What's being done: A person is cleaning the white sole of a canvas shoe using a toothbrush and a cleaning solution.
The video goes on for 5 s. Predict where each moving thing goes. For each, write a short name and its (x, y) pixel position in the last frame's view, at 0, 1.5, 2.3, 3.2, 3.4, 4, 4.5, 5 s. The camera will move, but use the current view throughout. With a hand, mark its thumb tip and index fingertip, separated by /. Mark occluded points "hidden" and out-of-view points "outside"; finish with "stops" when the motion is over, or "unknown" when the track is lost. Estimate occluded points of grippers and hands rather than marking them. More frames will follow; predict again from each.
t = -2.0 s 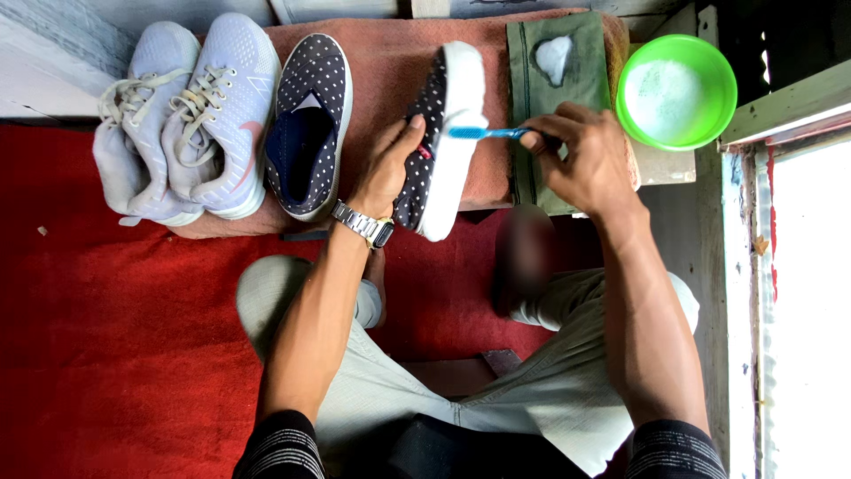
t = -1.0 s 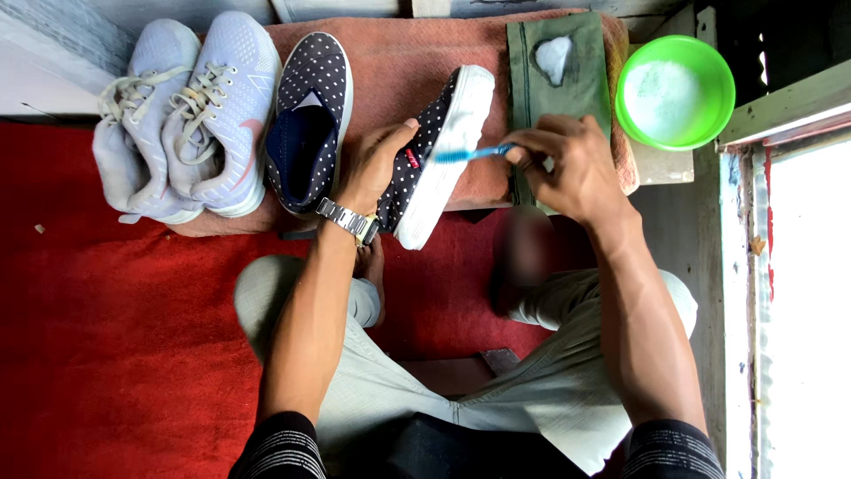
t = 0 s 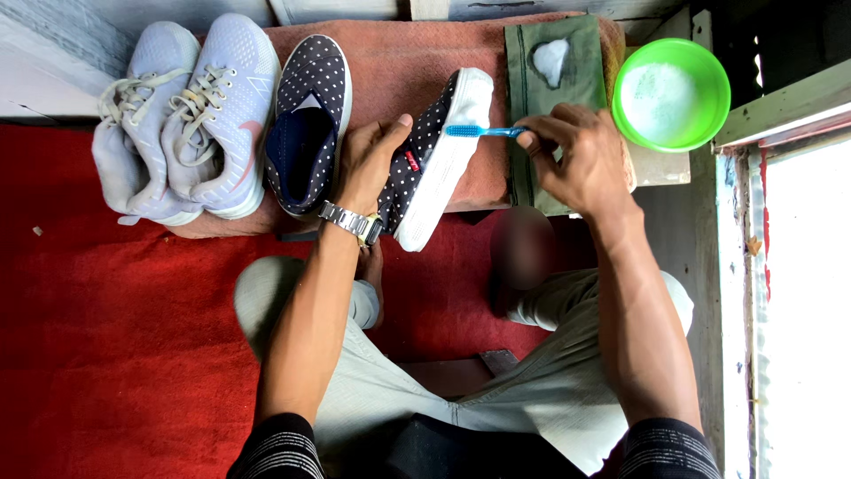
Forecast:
blue toothbrush: (500, 132) (509, 112) (506, 118) (507, 96) (508, 135) (505, 104) (517, 87) (507, 101)
left hand: (408, 120)/(408, 144) (410, 133)/(410, 126) (407, 134)/(409, 129) (404, 136)/(401, 142) (406, 133)/(400, 143) (405, 138)/(412, 123) stops
right hand: (521, 131)/(518, 128) (533, 116)/(529, 113) (531, 124)/(527, 123) (529, 102)/(531, 102) (525, 135)/(526, 129) (524, 108)/(526, 113) (542, 97)/(539, 100) (527, 107)/(522, 106)

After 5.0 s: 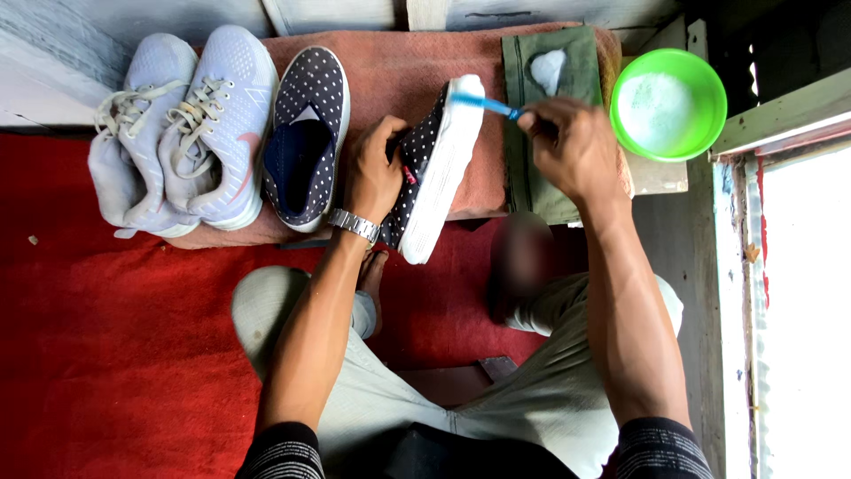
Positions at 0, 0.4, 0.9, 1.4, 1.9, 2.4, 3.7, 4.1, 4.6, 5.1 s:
navy polka-dot canvas shoe: (432, 168) (432, 168) (432, 168) (433, 168) (433, 168) (432, 167) (424, 128) (423, 118) stops
blue toothbrush: (503, 109) (518, 81) (500, 104) (517, 101) (508, 116) (498, 135) (488, 127) stops
left hand: (402, 143)/(410, 133) (399, 146)/(409, 134) (401, 146)/(407, 135) (400, 146)/(408, 133) (402, 146)/(406, 135) (396, 146)/(407, 134) (384, 118)/(398, 110) (383, 110)/(398, 99) (387, 128)/(386, 112) (390, 130)/(397, 146)
right hand: (522, 115)/(518, 114) (545, 98)/(542, 100) (522, 111)/(522, 112) (541, 111)/(543, 114) (530, 122)/(529, 124) (520, 134)/(518, 134) (507, 125)/(506, 125) (512, 125)/(510, 124) (515, 119)/(510, 117) (517, 127)/(511, 125)

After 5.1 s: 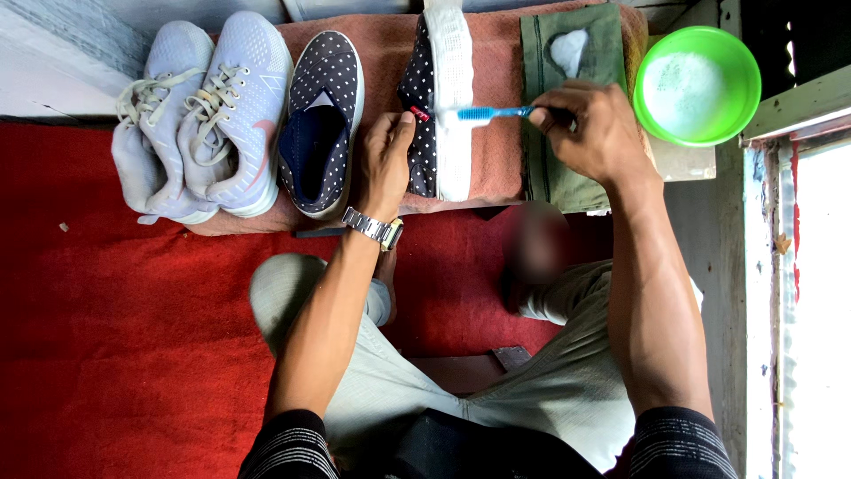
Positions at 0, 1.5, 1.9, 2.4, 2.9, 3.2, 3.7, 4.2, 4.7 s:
blue toothbrush: (512, 112) (504, 127) (498, 151) (506, 130) (498, 152) (495, 151) (493, 155) (498, 155) (504, 138)
right hand: (537, 113)/(531, 111) (529, 121)/(520, 122) (521, 143)/(511, 140) (530, 130)/(521, 127) (522, 150)/(510, 146) (516, 147)/(508, 144) (511, 146)/(503, 144) (521, 152)/(509, 145) (527, 141)/(516, 136)

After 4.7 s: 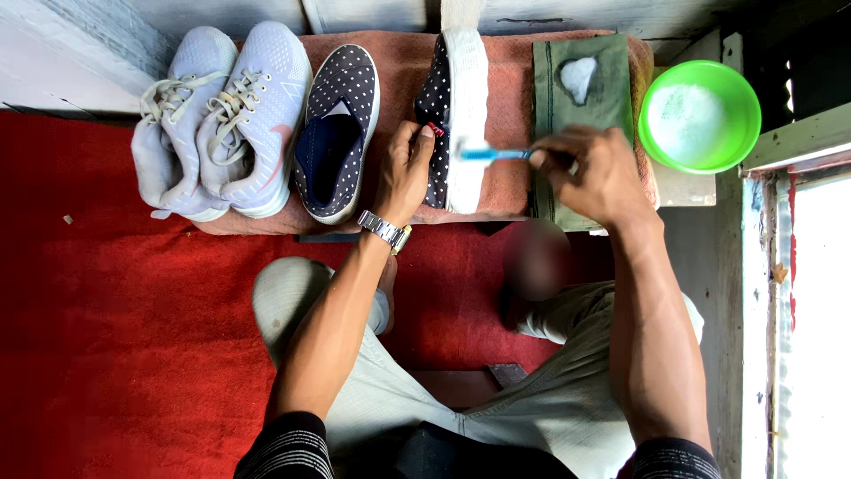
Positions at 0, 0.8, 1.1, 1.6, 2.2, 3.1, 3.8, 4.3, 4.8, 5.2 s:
blue toothbrush: (513, 154) (500, 158) (506, 136) (505, 149) (502, 152) (506, 141) (502, 161) (505, 145) (505, 146) (498, 157)
left hand: (427, 130)/(430, 138) (425, 130)/(428, 146) (425, 129)/(428, 145) (425, 130)/(428, 146) (425, 127)/(427, 143) (408, 118)/(420, 125) (426, 120)/(429, 120) (425, 121)/(432, 123) (430, 119)/(437, 122) (424, 127)/(431, 126)
right hand: (535, 159)/(525, 153) (522, 154)/(511, 148) (525, 139)/(519, 137) (532, 149)/(516, 143) (525, 146)/(516, 144) (522, 140)/(519, 137) (527, 159)/(517, 159) (535, 149)/(532, 143) (513, 142)/(534, 148) (500, 144)/(518, 157)

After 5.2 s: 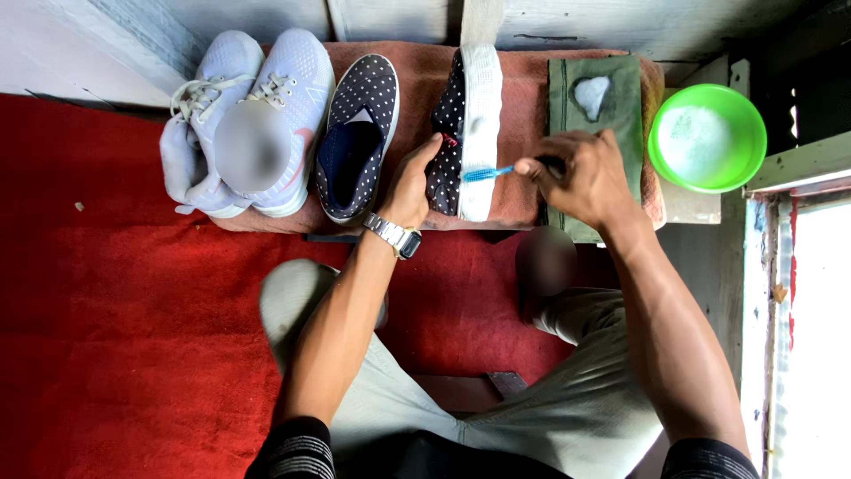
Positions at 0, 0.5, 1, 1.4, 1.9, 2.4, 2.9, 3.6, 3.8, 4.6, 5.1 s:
blue toothbrush: (512, 169) (521, 145) (511, 178) (510, 180) (514, 166) (514, 164) (511, 167) (511, 178) (518, 160) (515, 172) (515, 162)
left hand: (441, 136)/(447, 136) (452, 134)/(457, 132) (450, 132)/(456, 131) (452, 134)/(456, 136) (455, 126)/(461, 135) stops
right hand: (515, 157)/(531, 170) (529, 138)/(543, 152) (520, 168)/(539, 183) (520, 173)/(537, 186) (515, 164)/(528, 171) (518, 158)/(537, 176) (518, 160)/(533, 173) (517, 166)/(537, 183) (522, 160)/(545, 175) (520, 167)/(536, 184) (519, 162)/(535, 172)

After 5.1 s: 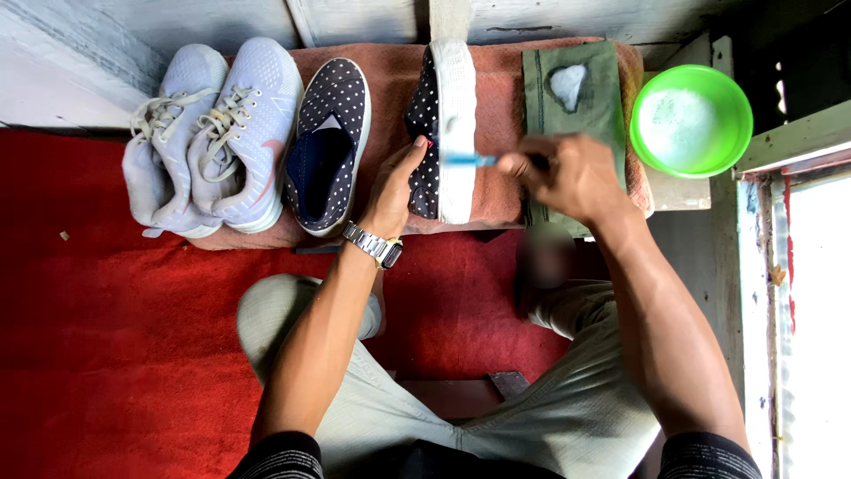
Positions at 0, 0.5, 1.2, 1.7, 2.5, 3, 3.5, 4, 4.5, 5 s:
blue toothbrush: (493, 161) (492, 174) (489, 169) (491, 169) (493, 173) (493, 161) (491, 178) (491, 166) (490, 164) (490, 181)

